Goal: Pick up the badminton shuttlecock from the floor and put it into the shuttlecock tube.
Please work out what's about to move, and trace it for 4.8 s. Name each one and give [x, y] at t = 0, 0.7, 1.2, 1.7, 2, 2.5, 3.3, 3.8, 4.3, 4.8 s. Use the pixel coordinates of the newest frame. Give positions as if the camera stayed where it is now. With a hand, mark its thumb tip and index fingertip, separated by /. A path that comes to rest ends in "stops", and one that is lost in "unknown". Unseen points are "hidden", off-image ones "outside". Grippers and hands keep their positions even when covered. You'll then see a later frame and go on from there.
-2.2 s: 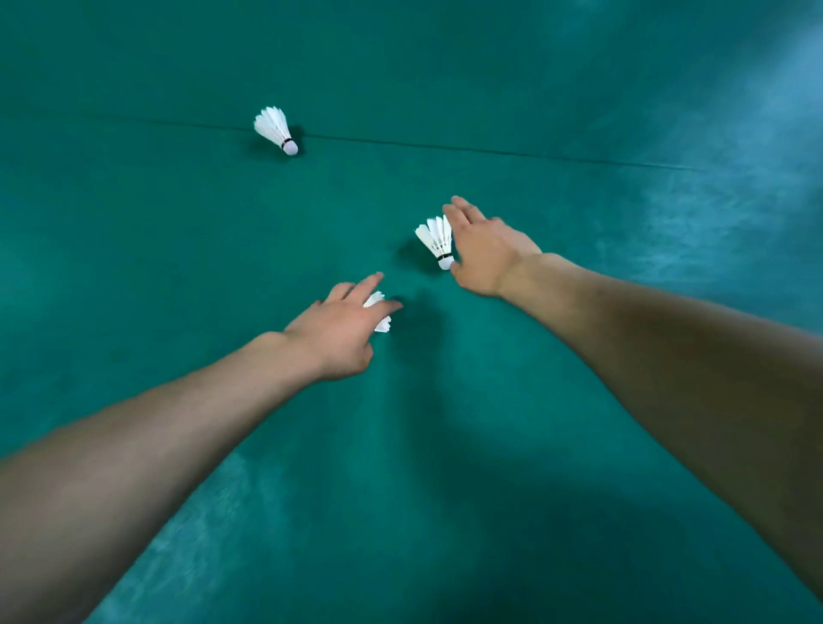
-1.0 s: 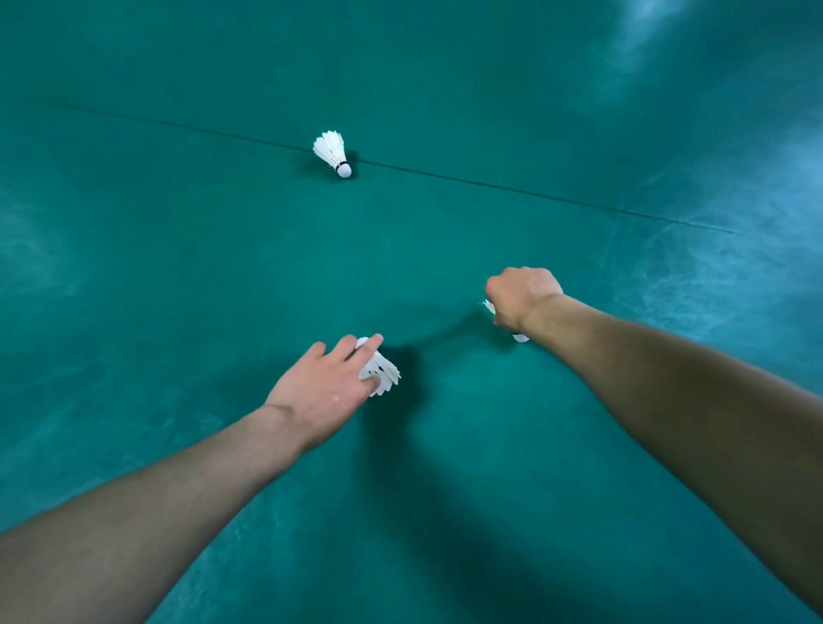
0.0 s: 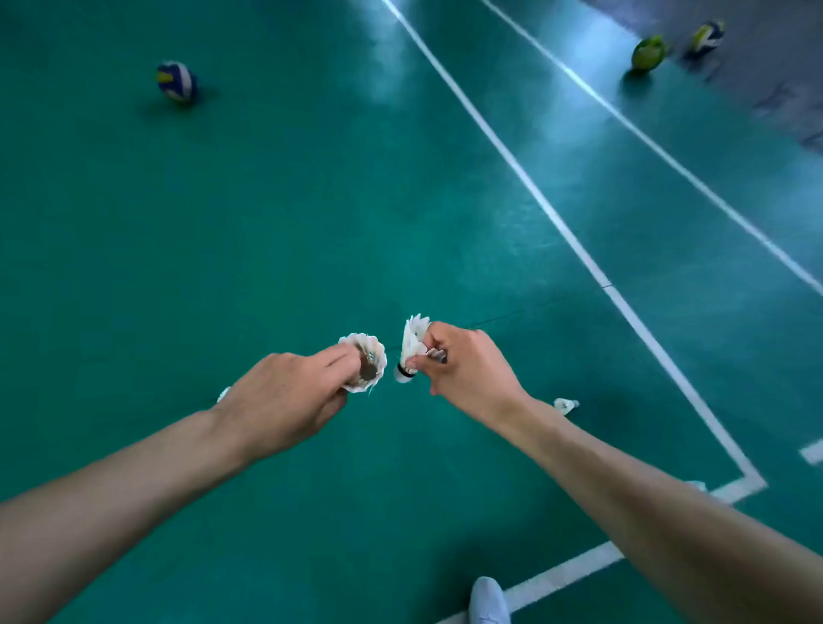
white feather shuttlecock: [363, 362] hidden hidden hidden hidden hidden hidden hidden hidden outside
white feather shuttlecock: [413, 347] hidden hidden hidden hidden hidden hidden hidden hidden outside

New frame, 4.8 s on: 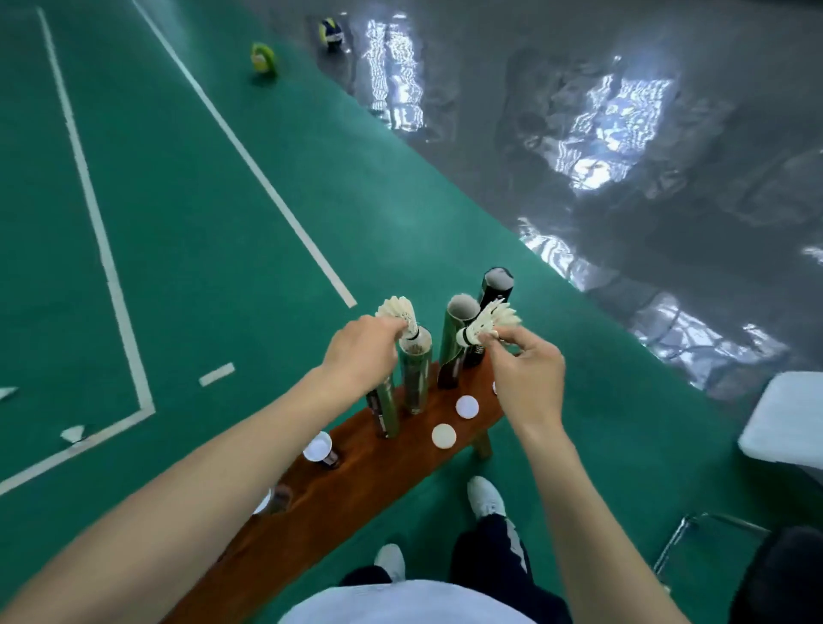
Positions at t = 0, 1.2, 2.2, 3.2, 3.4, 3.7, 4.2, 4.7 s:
white feather shuttlecock: [400, 316] [412, 340] [419, 340] [420, 340] [420, 340] [420, 340] [420, 340] hidden
white feather shuttlecock: [489, 322] [490, 283] [461, 309] stops
cream round tube lid: [444, 436] [444, 436] [444, 436] [444, 436] [437, 432] [438, 414] [440, 365] [420, 339]
left hand: [373, 344]/[396, 345] [427, 355]/[425, 355] [432, 352]/[426, 352] [461, 441]/[454, 424] [457, 446]/[451, 427] [458, 446]/[451, 429] [438, 343]/[436, 345] [419, 312]/[421, 311]
right hand: [485, 333]/[483, 336] [497, 288]/[498, 290] [467, 307]/[462, 303] [477, 367]/[470, 365] [481, 370]/[474, 366] [488, 370]/[482, 368] [466, 373]/[456, 359] [414, 366]/[432, 335]

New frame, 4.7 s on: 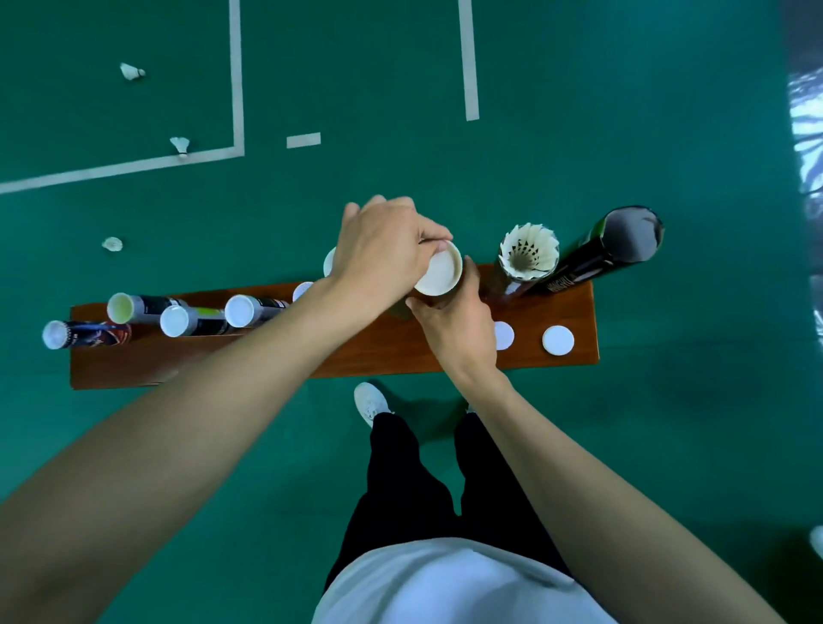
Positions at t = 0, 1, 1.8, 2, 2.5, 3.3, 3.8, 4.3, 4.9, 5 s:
cream round tube lid: [435, 268] [433, 285] hidden hidden hidden hidden [443, 286] [438, 277] stops
left hand: [446, 231]/[455, 227] [425, 252]/[428, 238] [451, 229]/[449, 235] [448, 224]/[447, 229] [452, 240]/[460, 245] [472, 225]/[460, 247] [455, 223]/[452, 227] [397, 218]/[428, 193] [410, 255]/[453, 209] [405, 253]/[450, 204]
right hand: [411, 296]/[469, 259] [414, 308]/[454, 269] [432, 307]/[446, 274] [428, 304]/[440, 273] [439, 311]/[447, 286] [443, 304]/[458, 283] [416, 303]/[454, 273] [412, 304]/[469, 269] [428, 317]/[485, 282] [430, 326]/[486, 293]

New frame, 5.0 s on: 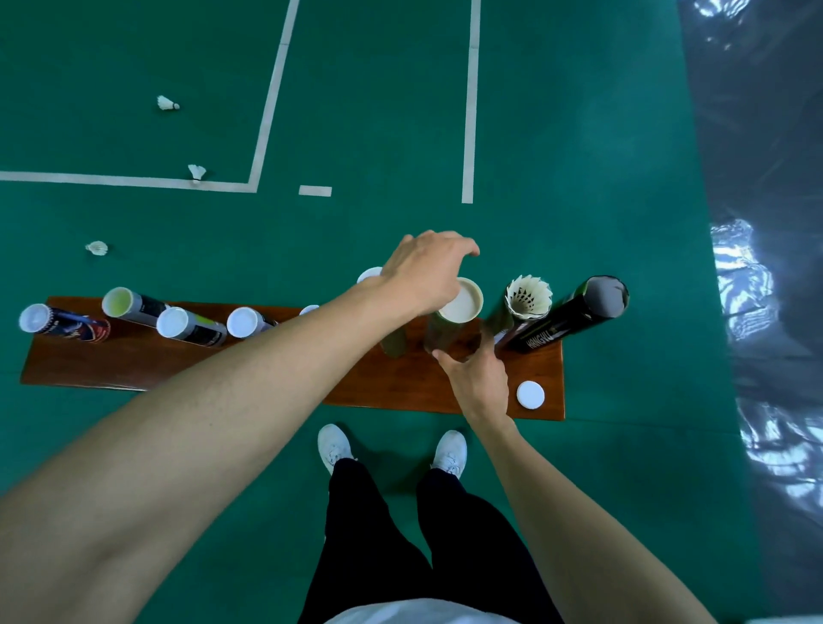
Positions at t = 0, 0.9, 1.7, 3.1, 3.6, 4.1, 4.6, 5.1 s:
left hand: [435, 276]/[474, 246] outside unknown
right hand: [435, 350]/[483, 329] outside unknown

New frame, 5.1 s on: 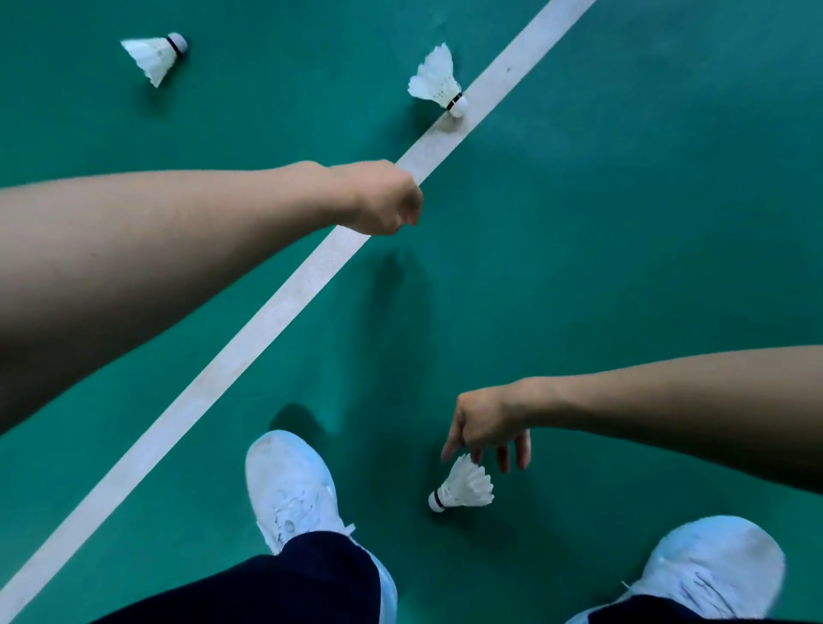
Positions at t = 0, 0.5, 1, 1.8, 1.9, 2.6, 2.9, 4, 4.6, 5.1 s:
white feather shuttlecock: [463, 486] [452, 487] [489, 226] hidden hidden hidden hidden hidden hidden hidden
white feather shuttlecock: [438, 82] [438, 82] [455, 93] hidden hidden hidden hidden hidden hidden hidden
left hand: [392, 211]/[411, 223] [388, 166]/[392, 175] [426, 92]/[433, 88] unknown
right hand: [479, 433]/[445, 460] [445, 464]/[452, 476] [523, 231]/[497, 226] unknown

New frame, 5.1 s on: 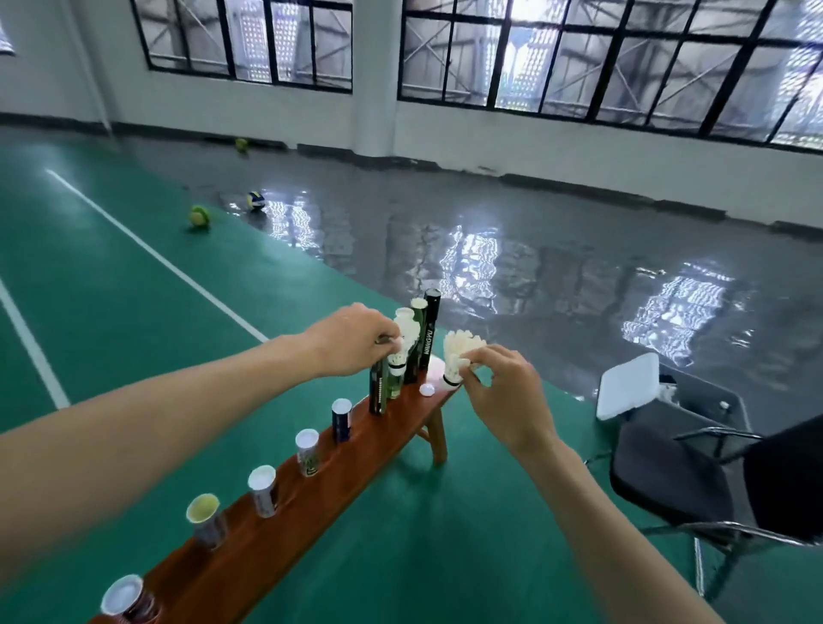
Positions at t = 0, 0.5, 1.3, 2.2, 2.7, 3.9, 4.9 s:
white feather shuttlecock: [459, 355] [523, 297] [474, 255] [457, 252] [446, 251] [417, 304] hidden
white feather shuttlecock: [403, 342] [446, 305] [438, 275] [421, 294] [419, 298] hidden hidden
left hand: [397, 343]/[382, 355] [442, 306]/[440, 314] [435, 278]/[439, 284] [434, 301]/[430, 302] [433, 305]/[432, 304] [437, 296]/[432, 292] [481, 249]/[465, 235]
right hand: [466, 369]/[462, 362] [527, 311]/[524, 307] [476, 261]/[476, 262] [460, 256]/[462, 254] [450, 257]/[451, 253] [421, 314]/[423, 313] [475, 213]/[449, 202]

